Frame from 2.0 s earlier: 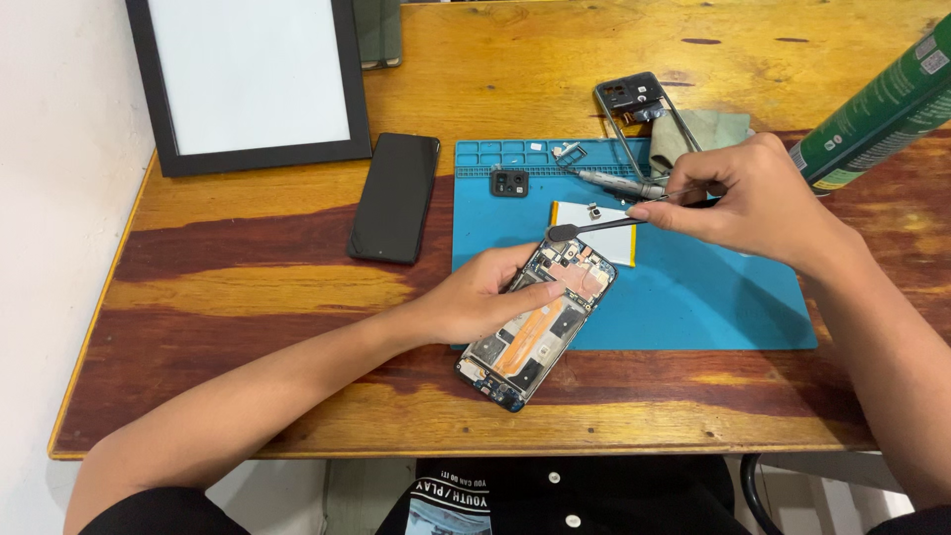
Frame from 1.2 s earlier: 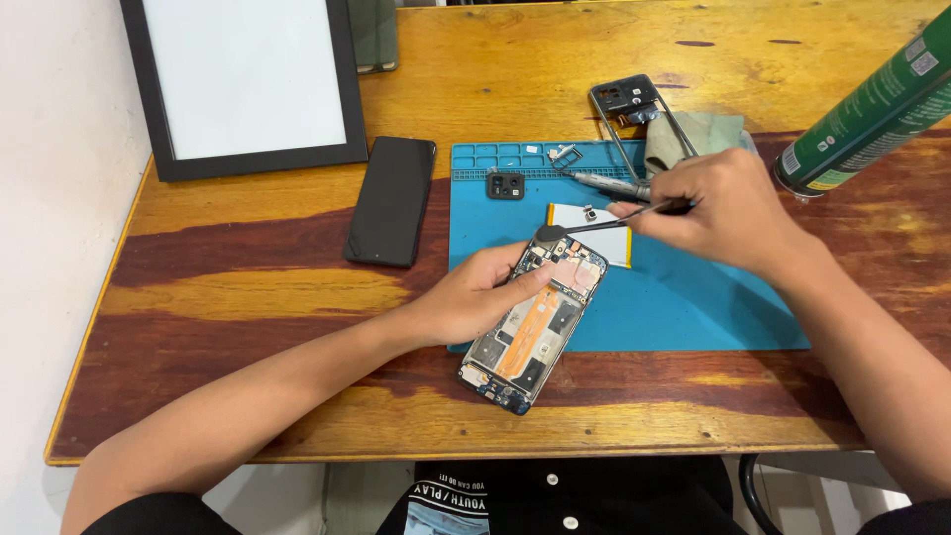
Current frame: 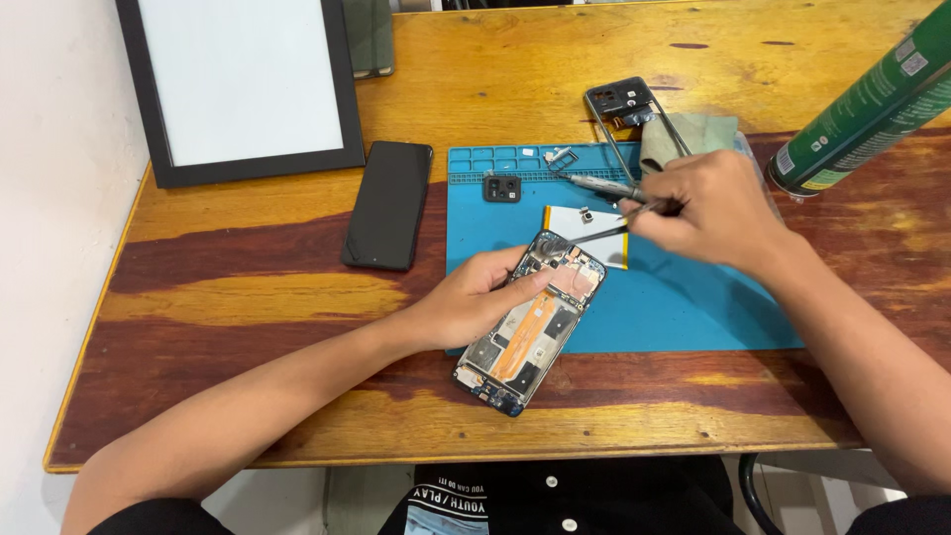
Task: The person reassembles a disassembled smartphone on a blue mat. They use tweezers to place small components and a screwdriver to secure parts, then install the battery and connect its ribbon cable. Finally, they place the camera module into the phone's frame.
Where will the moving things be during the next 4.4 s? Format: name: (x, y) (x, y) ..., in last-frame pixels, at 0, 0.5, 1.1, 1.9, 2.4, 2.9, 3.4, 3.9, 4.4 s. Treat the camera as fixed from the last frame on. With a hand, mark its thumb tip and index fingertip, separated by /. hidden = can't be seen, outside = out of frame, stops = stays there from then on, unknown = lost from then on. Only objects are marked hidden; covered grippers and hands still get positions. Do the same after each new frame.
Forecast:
opened smartphone chassis: (529, 324) (528, 324) (529, 324) (532, 327) (535, 330) (540, 323) (541, 302) (545, 298) (545, 295)
black cleaning brush: (626, 229) (626, 229) (634, 225) (614, 252) (625, 238) (671, 207) (666, 207) (652, 232) (618, 238)
slim metal pry tool: (642, 210) (644, 208) (651, 203) (644, 240) (653, 233) (706, 186) (696, 192) (682, 214) (644, 224)
left hand: (545, 279)/(569, 276) (546, 279)/(569, 274) (547, 279)/(568, 278) (551, 286)/(569, 283) (555, 287)/(565, 298) (549, 280)/(573, 277) (532, 256)/(553, 245) (537, 265)/(554, 245) (540, 282)/(552, 247)
right hand: (629, 209)/(654, 209) (638, 209)/(650, 207) (647, 206)/(665, 206) (625, 227)/(656, 225) (632, 214)/(664, 215) (687, 183)/(719, 182) (679, 181)/(715, 184) (658, 213)/(698, 204) (621, 221)/(653, 219)

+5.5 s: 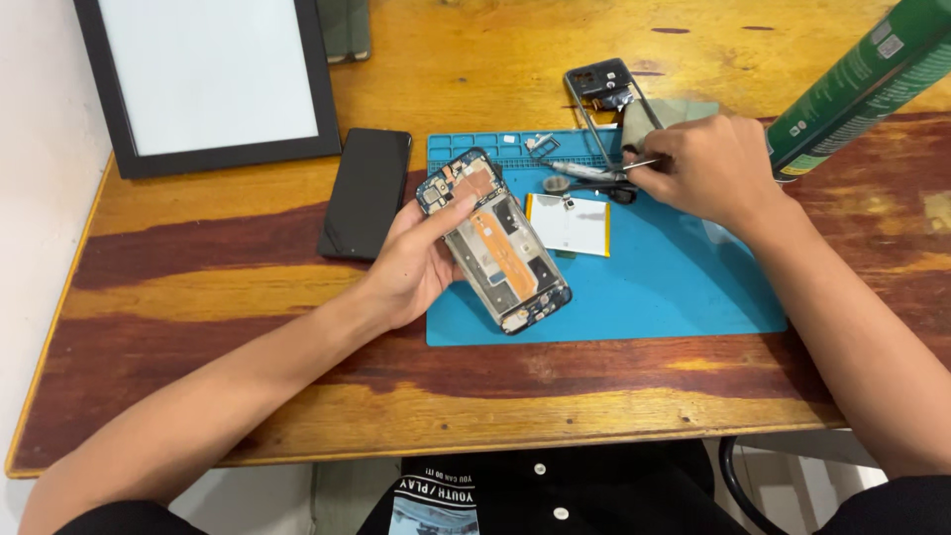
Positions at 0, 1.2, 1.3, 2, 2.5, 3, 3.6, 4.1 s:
opened smartphone chassis: (495, 242) (536, 269) (535, 269) (548, 287) (560, 276) (551, 278) (540, 283) (543, 281)
black cleaning brush: (624, 184) (591, 186) stops
white phone battery with yellow edges: (569, 224) (569, 224) (569, 224) (568, 219) (584, 204) (584, 182) stops
slim metal pry tool: (646, 163) (595, 253) (597, 250) (615, 205) (618, 199) (621, 183) stops
left hand: (466, 200)/(486, 191) (497, 322)/(511, 227) (494, 319)/(512, 228) (499, 328)/(522, 261) (510, 323)/(518, 265) (509, 322)/(519, 255) (503, 324)/(509, 269) (505, 322)/(503, 281)
right hand: (635, 169)/(648, 155) (584, 324)/(568, 231) (584, 322)/(569, 226) (589, 234)/(594, 187) (586, 232)/(603, 173) (601, 192)/(602, 154) stops

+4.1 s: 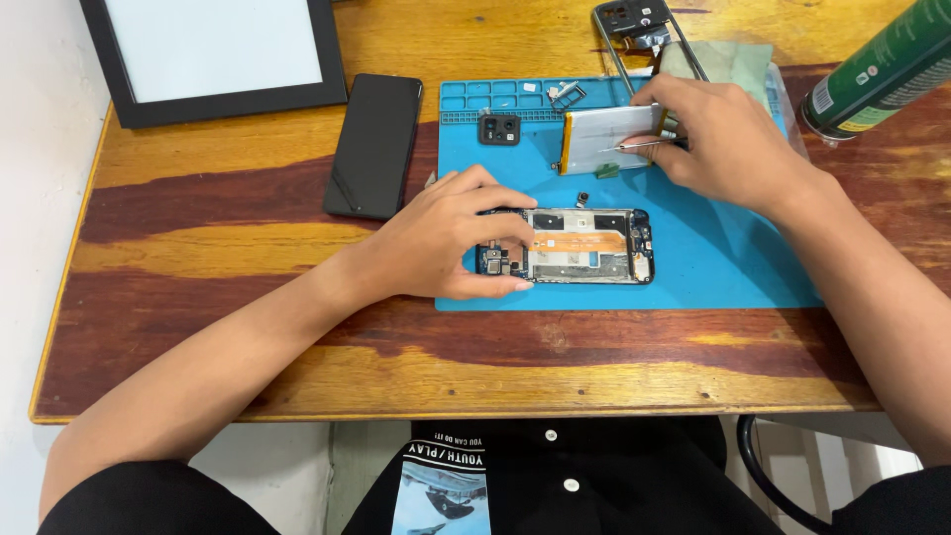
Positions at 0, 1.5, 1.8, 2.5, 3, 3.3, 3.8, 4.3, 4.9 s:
white phone battery with yellow edges: (611, 138) (611, 202) (570, 226) (557, 239) (572, 266) (555, 230) (556, 219) (550, 227) (553, 237)
slim metal pry tool: (654, 143) (686, 202) (648, 250) (634, 255) (665, 279) (677, 268) (665, 280) (638, 297) (656, 252)
left hand: (522, 289)/(521, 246) (537, 288)/(528, 272) (539, 307)/(548, 250) (533, 253)/(533, 258) (541, 274)/(571, 250) (531, 243)/(565, 226) (526, 239)/(546, 206) (532, 237)/(556, 219) (530, 250)/(541, 226)
right hand: (637, 152)/(639, 105) (639, 220)/(655, 211) (620, 237)/(634, 225) (575, 257)/(580, 175) (608, 299)/(585, 249) (609, 269)/(608, 243) (596, 255)/(594, 235) (601, 296)/(593, 278) (598, 226)/(599, 217)

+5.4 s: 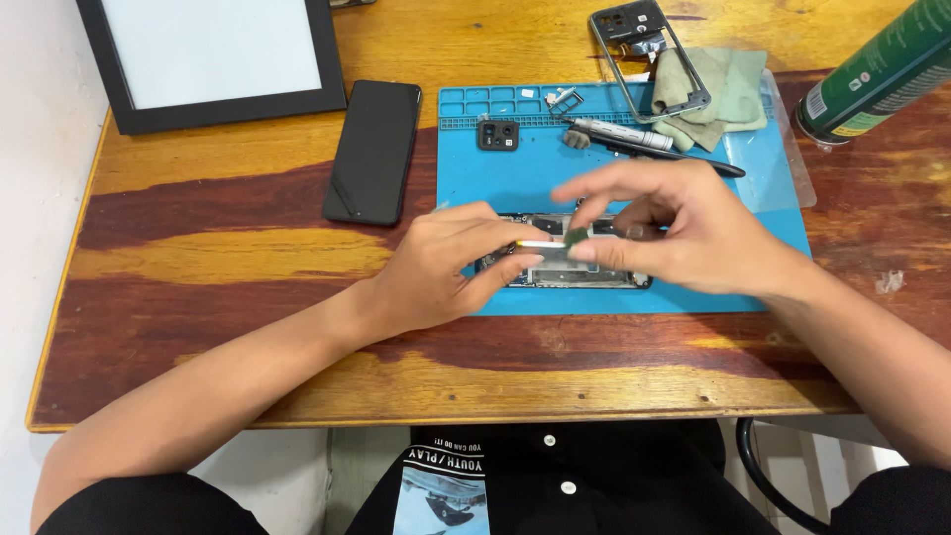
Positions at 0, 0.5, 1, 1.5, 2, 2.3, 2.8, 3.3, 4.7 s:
white phone battery with yellow edges: (556, 250) (547, 224) (551, 224) (554, 225) (546, 231) (536, 194) (582, 223) (592, 244) (584, 247)
slim metal pry tool: (648, 238) (599, 295) (625, 268) (628, 265) (657, 270) (657, 250) (654, 215) (635, 212) (628, 206)
left hand: (532, 265)/(542, 238) (510, 240)/(520, 231) (513, 248)/(526, 237) (513, 250)/(528, 239) (519, 247)/(528, 228) (509, 205)/(509, 176) (531, 243)/(529, 203) (533, 307)/(508, 276) (540, 285)/(535, 215)
right hand: (585, 254)/(569, 212) (576, 271)/(570, 250) (580, 256)/(569, 240) (584, 249)/(570, 235) (586, 259)/(580, 218) (588, 231)/(581, 192) (612, 226)/(599, 205) (607, 245)/(615, 230) (598, 261)/(586, 207)

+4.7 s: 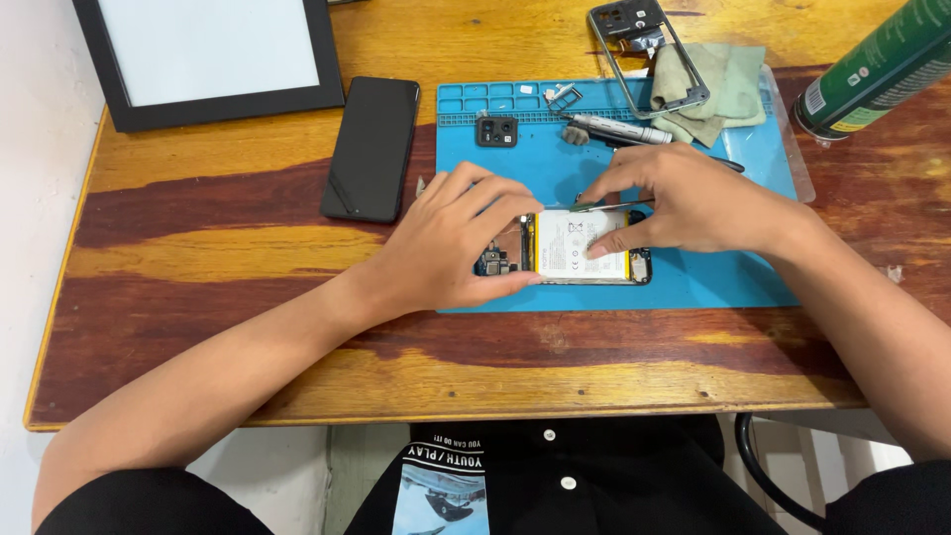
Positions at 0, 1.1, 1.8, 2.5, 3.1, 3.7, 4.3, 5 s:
white phone battery with yellow edges: (581, 245) (580, 245) (580, 246) (578, 249) (556, 249) (564, 250) (568, 257) (573, 259)
slim metal pry tool: (624, 205) (622, 207) (625, 208) (623, 213) (572, 283) (572, 294) (563, 273) (570, 271)
left hand: (537, 284)/(532, 213) (532, 286)/(505, 260) (534, 288)/(507, 260) (534, 308)/(503, 261) (519, 320)/(499, 264) (519, 321)/(497, 266) stops
right hand: (595, 259)/(582, 205) (592, 266)/(580, 192) (597, 263)/(580, 190) (591, 262)/(576, 205) (561, 309)/(532, 251) (542, 313)/(535, 260) (544, 314)/(532, 235) (553, 301)/(536, 239)

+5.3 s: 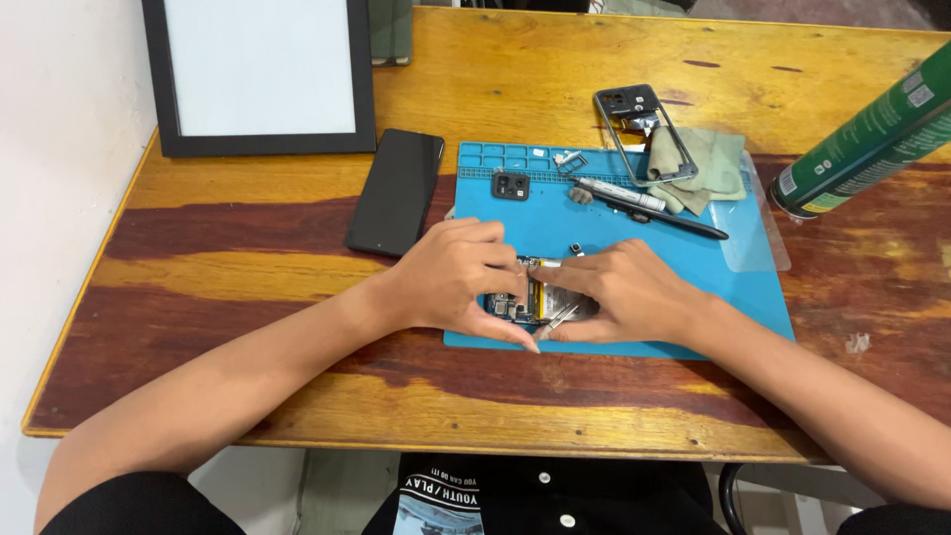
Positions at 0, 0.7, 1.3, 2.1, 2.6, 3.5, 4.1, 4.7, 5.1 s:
white phone battery with yellow edges: (572, 296) (590, 284) stops
slim metal pry tool: (565, 315) (647, 233) (695, 207) (648, 214) (604, 239) (523, 302) (515, 308) (526, 313) (525, 313)
left hand: (527, 356)/(512, 298) (535, 339)/(519, 285) (544, 335)/(531, 283) (518, 346)/(504, 279) (501, 261)/(482, 271) (475, 208)/(477, 225) (477, 204)/(477, 219) (486, 208)/(486, 225) (486, 209)/(486, 227)
right hand: (549, 338)/(537, 274) (610, 223)/(643, 232) (684, 173)/(646, 197) (604, 223)/(593, 197) (583, 258)/(572, 243) (513, 313)/(504, 296) (507, 318)/(494, 301) (518, 334)/(505, 313) (514, 335)/(506, 317)

